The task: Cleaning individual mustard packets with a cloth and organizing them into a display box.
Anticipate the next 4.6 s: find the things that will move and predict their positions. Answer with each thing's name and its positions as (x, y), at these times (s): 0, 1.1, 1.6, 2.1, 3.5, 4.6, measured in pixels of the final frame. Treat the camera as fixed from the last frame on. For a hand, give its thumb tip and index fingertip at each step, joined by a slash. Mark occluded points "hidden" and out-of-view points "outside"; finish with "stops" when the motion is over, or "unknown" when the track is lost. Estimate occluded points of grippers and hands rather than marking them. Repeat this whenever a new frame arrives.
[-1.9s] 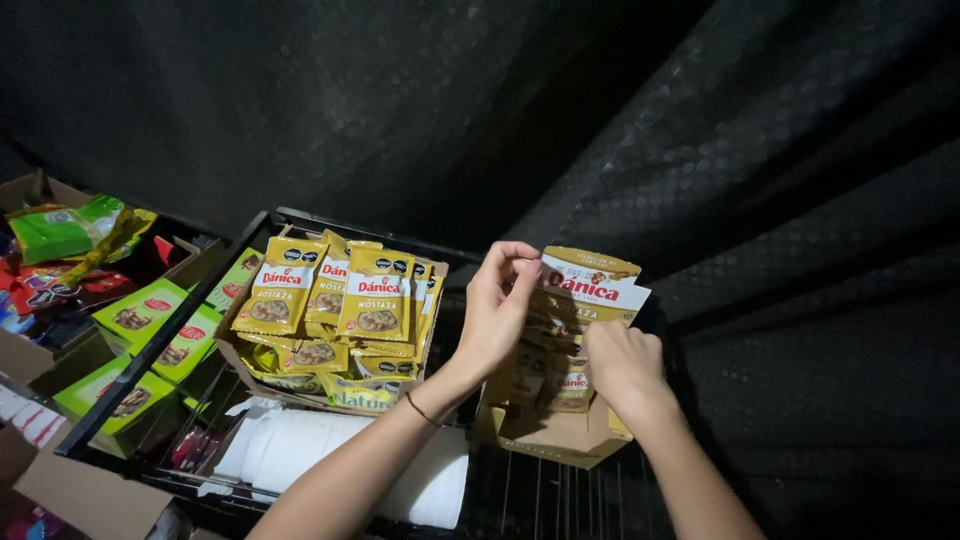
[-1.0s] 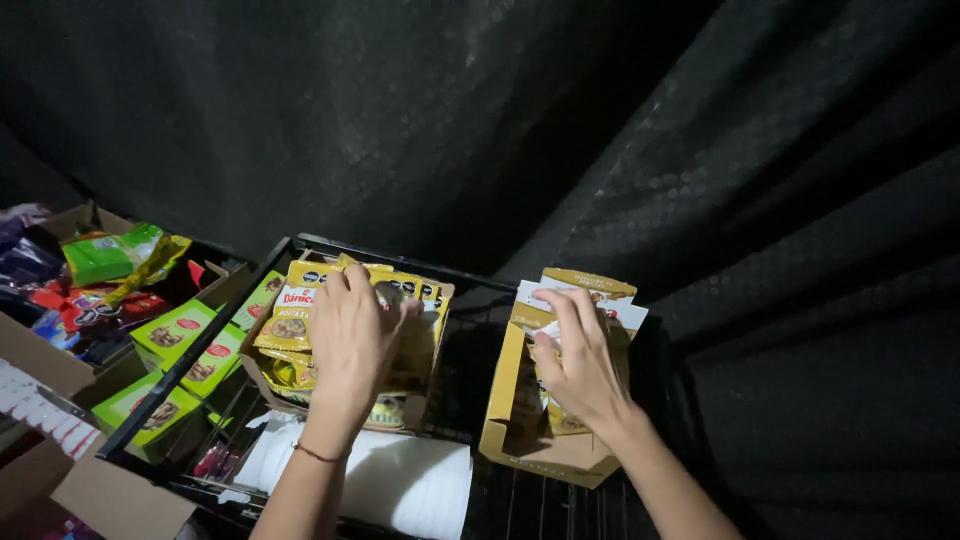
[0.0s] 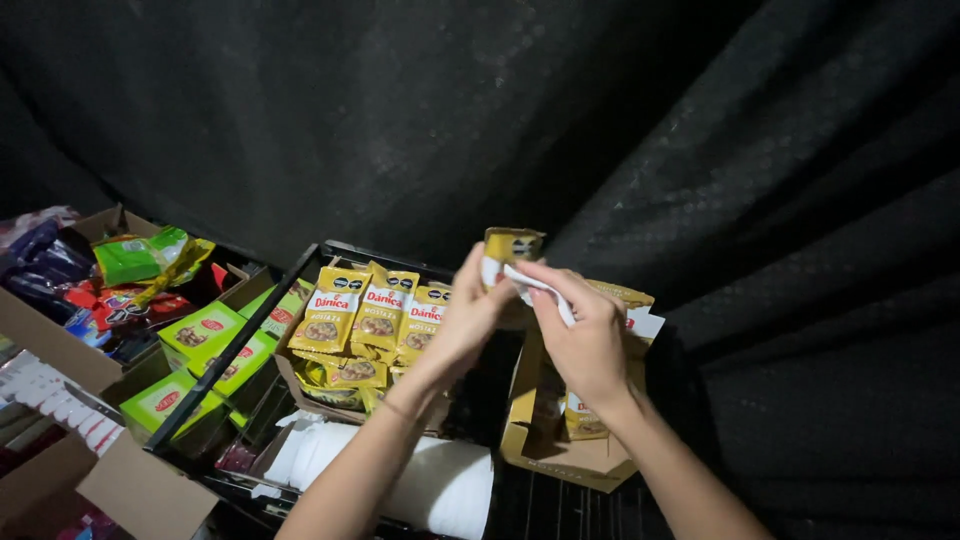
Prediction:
white wiping cloth: (528, 285) (546, 285) (548, 289) (567, 284) (528, 318) (524, 350)
yellow Dánica mustard packet: (511, 261) (522, 323) (523, 322) (542, 338) (513, 319) (517, 315)
left hand: (523, 272)/(523, 255) (510, 300)/(537, 282) (501, 297)/(546, 285) (521, 308)/(553, 299) (479, 283)/(502, 258) (471, 279)/(499, 249)
right hand: (539, 295)/(524, 267) (541, 330)/(523, 291) (539, 326)/(517, 298) (564, 316)/(546, 288) (529, 353)/(504, 331) (532, 364)/(513, 364)

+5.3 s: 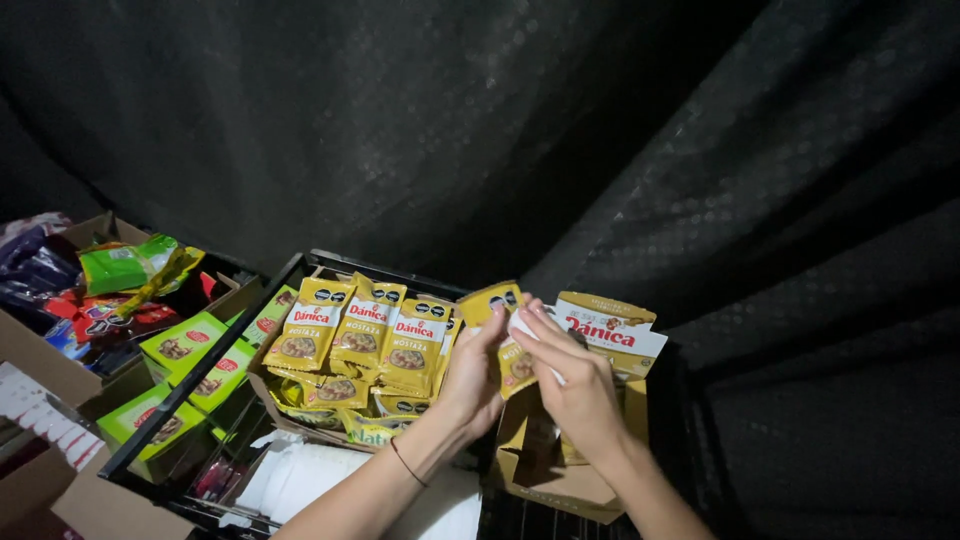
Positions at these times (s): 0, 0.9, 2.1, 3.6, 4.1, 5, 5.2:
white wiping cloth: (525, 326) (556, 306) (562, 313) (565, 320) (591, 309) (576, 311) (532, 332)
yellow Dánica mustard packet: (502, 336) (515, 343) (497, 312) (502, 313) (505, 316) (507, 316) (499, 310)
left hand: (495, 309)/(528, 302) (503, 310)/(521, 314) (462, 283)/(516, 275) (475, 298)/(522, 287) (485, 299)/(536, 296) (488, 300)/(537, 296) (480, 297)/(538, 294)
right hand: (535, 349)/(515, 325) (540, 345)/(522, 307) (554, 348)/(527, 313) (573, 340)/(549, 332) (593, 333)/(572, 319) (588, 335)/(568, 310) (513, 365)/(516, 319)

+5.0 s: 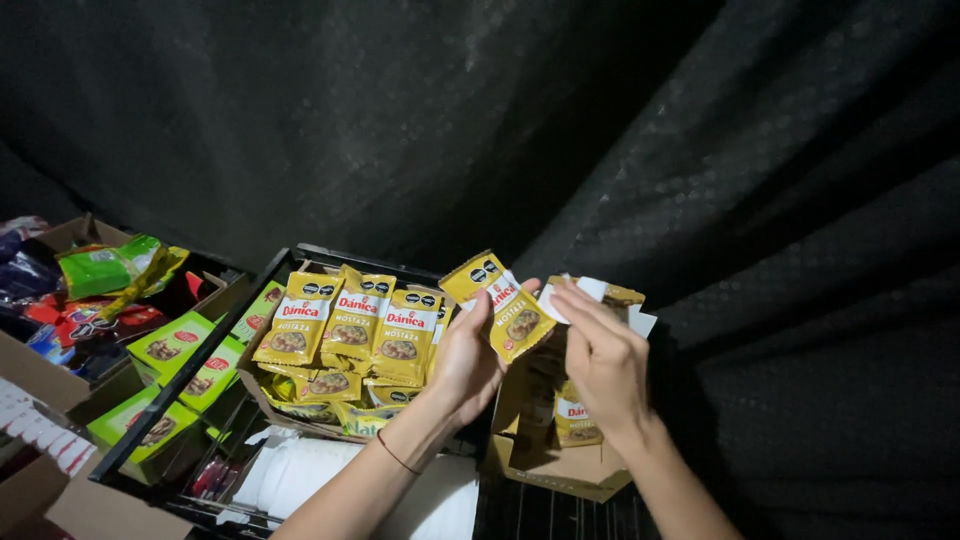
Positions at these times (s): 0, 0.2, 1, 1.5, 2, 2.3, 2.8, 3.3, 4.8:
white wiping cloth: (567, 297) (524, 319) (559, 355) (564, 353) (541, 309) (500, 320) (549, 292) (523, 308) (528, 301)
yellow Dánica mustard packet: (498, 305) (491, 298) (502, 311) (507, 305) (481, 305) (472, 296) (483, 304) (483, 294) (506, 326)
left hand: (479, 289)/(528, 283) (471, 286)/(529, 281) (494, 292)/(517, 271) (512, 304)/(528, 279) (487, 285)/(503, 277) (456, 273)/(493, 261) (467, 277)/(504, 271) (465, 278)/(498, 266) (488, 292)/(508, 268)
right hand: (580, 320)/(558, 296) (505, 353)/(508, 306) (535, 324)/(542, 321) (543, 320)/(554, 323) (546, 332)/(530, 316) (498, 366)/(479, 342) (550, 326)/(527, 289) (526, 349)/(502, 319) (515, 356)/(503, 324)

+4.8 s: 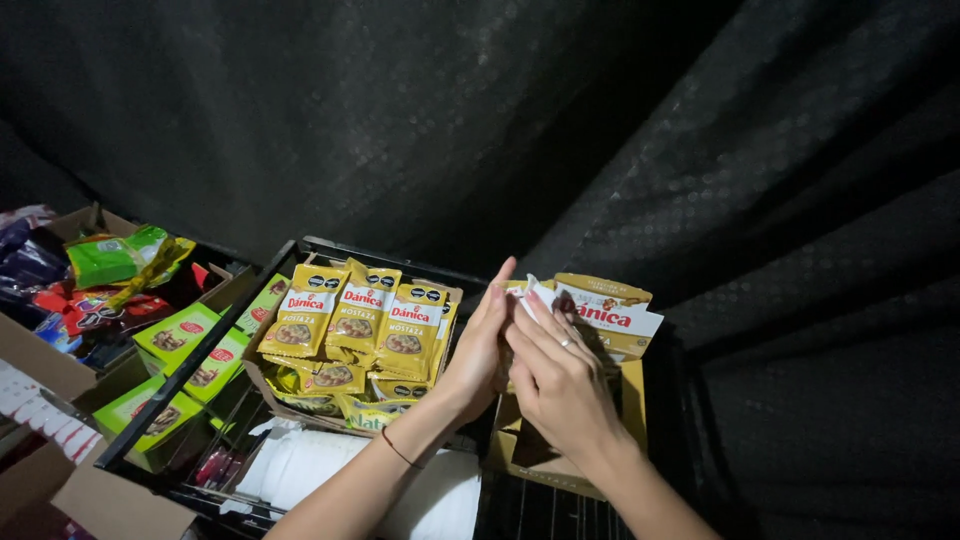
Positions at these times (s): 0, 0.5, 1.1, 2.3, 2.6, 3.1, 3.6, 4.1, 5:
white wiping cloth: (534, 297) (547, 289) (522, 303) (520, 314) (523, 358) (575, 371) (624, 403) hidden hidden
yellow Dánica mustard packet: (511, 322) (511, 333) (503, 314) (491, 308) (463, 284) (541, 341) (579, 407) (559, 409) (577, 424)
left hand: (494, 288)/(514, 264) (499, 292)/(535, 285) (478, 278)/(517, 263) (459, 273)/(498, 251) (411, 254)/(443, 218) (505, 304)/(543, 263) (528, 306)/(547, 292) (560, 338)/(566, 341) (541, 424)/(561, 424)
right hand: (521, 353)/(508, 320) (547, 336)/(525, 286) (523, 351)/(499, 314) (526, 355)/(495, 326) (539, 355)/(520, 358) (525, 352)/(544, 336) (581, 380)/(588, 378) (570, 378)/(555, 368) (553, 402)/(547, 383)

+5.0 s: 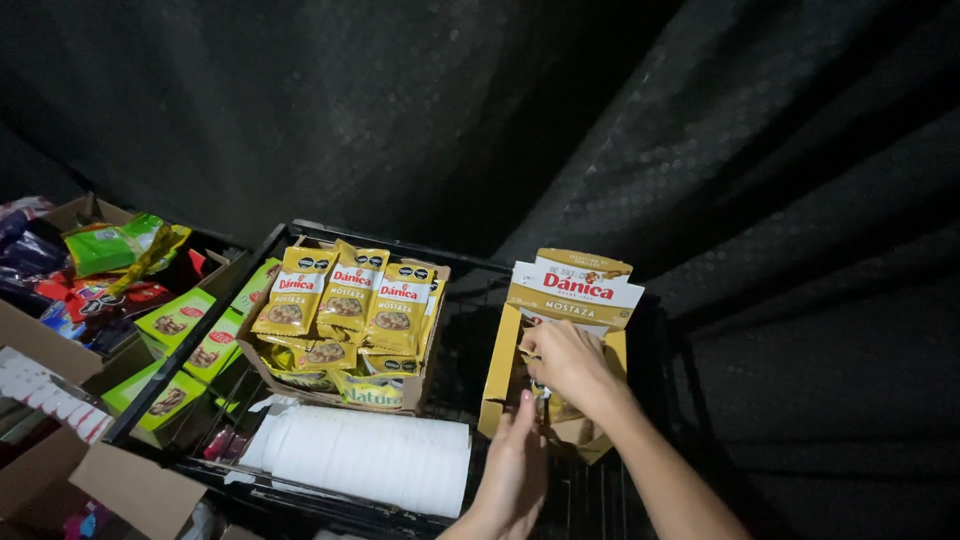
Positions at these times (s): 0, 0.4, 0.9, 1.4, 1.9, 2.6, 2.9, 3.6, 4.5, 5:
white wiping cloth: hidden hidden hidden hidden (549, 298) (547, 295) (533, 287) (538, 326) (572, 295) (579, 285)
yellow Dánica mustard packet: (293, 293) (293, 293) (293, 293) (293, 293) (293, 293) (299, 271) (293, 279) (519, 282) (525, 283) (531, 276)
left hand: (525, 393)/(546, 394) (535, 376)/(542, 375) (527, 373)/(549, 378) (533, 386)/(539, 379) (408, 305)/(397, 285) (329, 277)/(285, 253) (310, 258)/(281, 239) (513, 258)/(492, 241) (509, 258)/(517, 263) (537, 280)/(551, 285)
right hand: (538, 373)/(532, 356) (536, 357)/(533, 332) (583, 357)/(585, 350) (575, 346)/(576, 336) (536, 305)/(545, 268) (554, 310)/(539, 280) (545, 299)/(528, 282) (513, 305)/(513, 286) (553, 281)/(550, 264) (568, 275)/(569, 260)

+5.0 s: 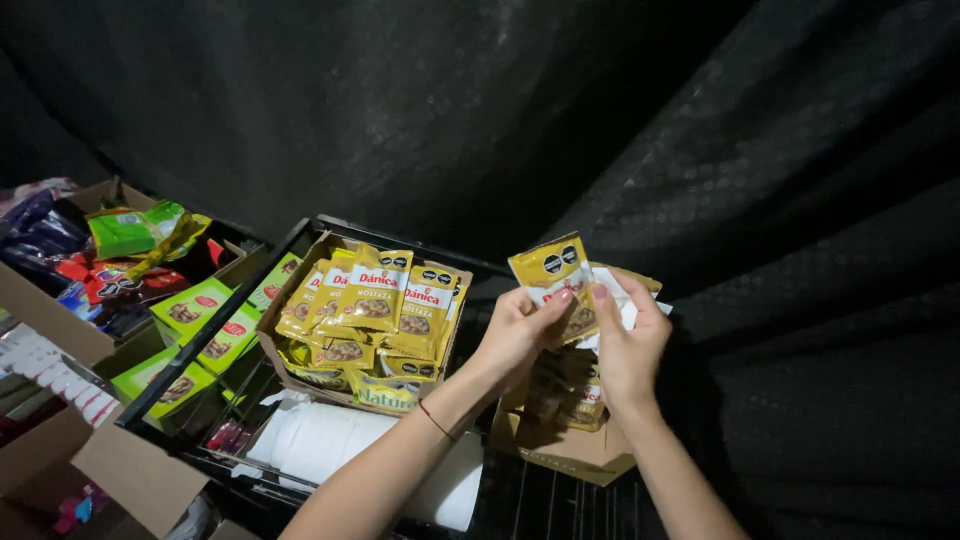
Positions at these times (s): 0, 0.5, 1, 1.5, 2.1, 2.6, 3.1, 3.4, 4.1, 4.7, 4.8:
white wiping cloth: (607, 300) (560, 276) (549, 281) (587, 273) (577, 295) (576, 305) (553, 305) (585, 294) (553, 286) (591, 265) (587, 269)
yellow Dánica mustard packet: (559, 288) (538, 273) (523, 254) (525, 267) (528, 269) (527, 268) (533, 269) (537, 274) (527, 270) (561, 311) (555, 307)
left hand: (565, 292)/(578, 298) (525, 266)/(556, 260) (501, 249)/(538, 239) (499, 253)/(534, 250) (501, 257)/(530, 253) (503, 257)/(529, 256) (506, 258)/(534, 255) (516, 265)/(543, 266) (503, 254)/(533, 246) (552, 282)/(583, 283) (545, 281)/(578, 280)
right hand: (598, 289)/(599, 274) (562, 303)/(550, 273) (543, 321)/(521, 295) (588, 301)/(571, 269) (569, 322)/(552, 305) (567, 327)/(551, 318) (559, 327)/(539, 318) (582, 310)/(568, 307) (558, 310)/(541, 287) (584, 300)/(581, 258) (584, 302)/(578, 261)

